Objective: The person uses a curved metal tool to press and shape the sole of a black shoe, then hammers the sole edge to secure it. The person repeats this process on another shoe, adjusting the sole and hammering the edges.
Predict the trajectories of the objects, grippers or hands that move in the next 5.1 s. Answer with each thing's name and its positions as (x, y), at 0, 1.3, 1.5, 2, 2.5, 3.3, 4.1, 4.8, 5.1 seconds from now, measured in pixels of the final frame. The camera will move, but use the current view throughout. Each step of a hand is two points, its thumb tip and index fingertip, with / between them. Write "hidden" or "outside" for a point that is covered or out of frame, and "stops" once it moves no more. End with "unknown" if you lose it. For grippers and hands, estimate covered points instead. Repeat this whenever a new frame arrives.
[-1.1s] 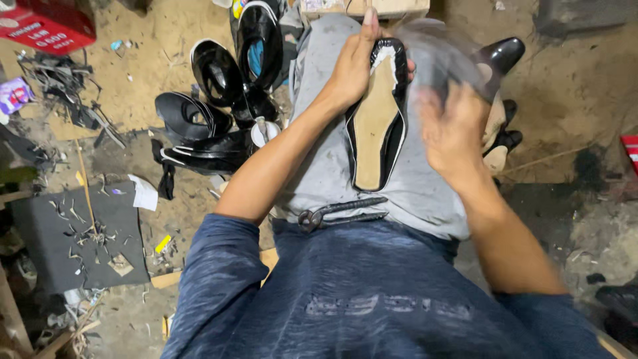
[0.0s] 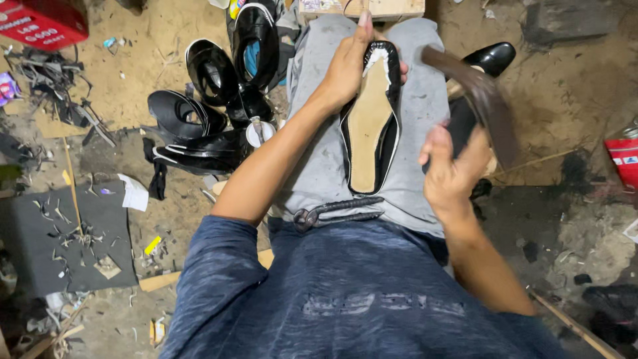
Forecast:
black shoe on a last: (372, 118) (369, 117) (368, 117) (365, 59) (357, 55) (340, 51) (305, 49) (289, 37) (289, 29)
curved metal hammer with black handle: (469, 105) (429, 57) (424, 87) (526, 50) (482, 27) outside outside (390, 91) (413, 209)
left hand: (359, 23)/(391, 58) (357, 17)/(393, 54) (353, 18)/(388, 44) (370, 69)/(359, 23) (364, 60)/(355, 10) (343, 50)/(330, 4) (292, 41)/(270, 6) (271, 25)/outside (277, 19)/outside
right hand: (427, 129)/(440, 108) (412, 81)/(423, 80) (423, 89)/(435, 73) (493, 78)/(494, 74) (468, 76)/(490, 37) outside (397, 22)/(388, 36) (379, 112)/(376, 108) (427, 177)/(428, 179)

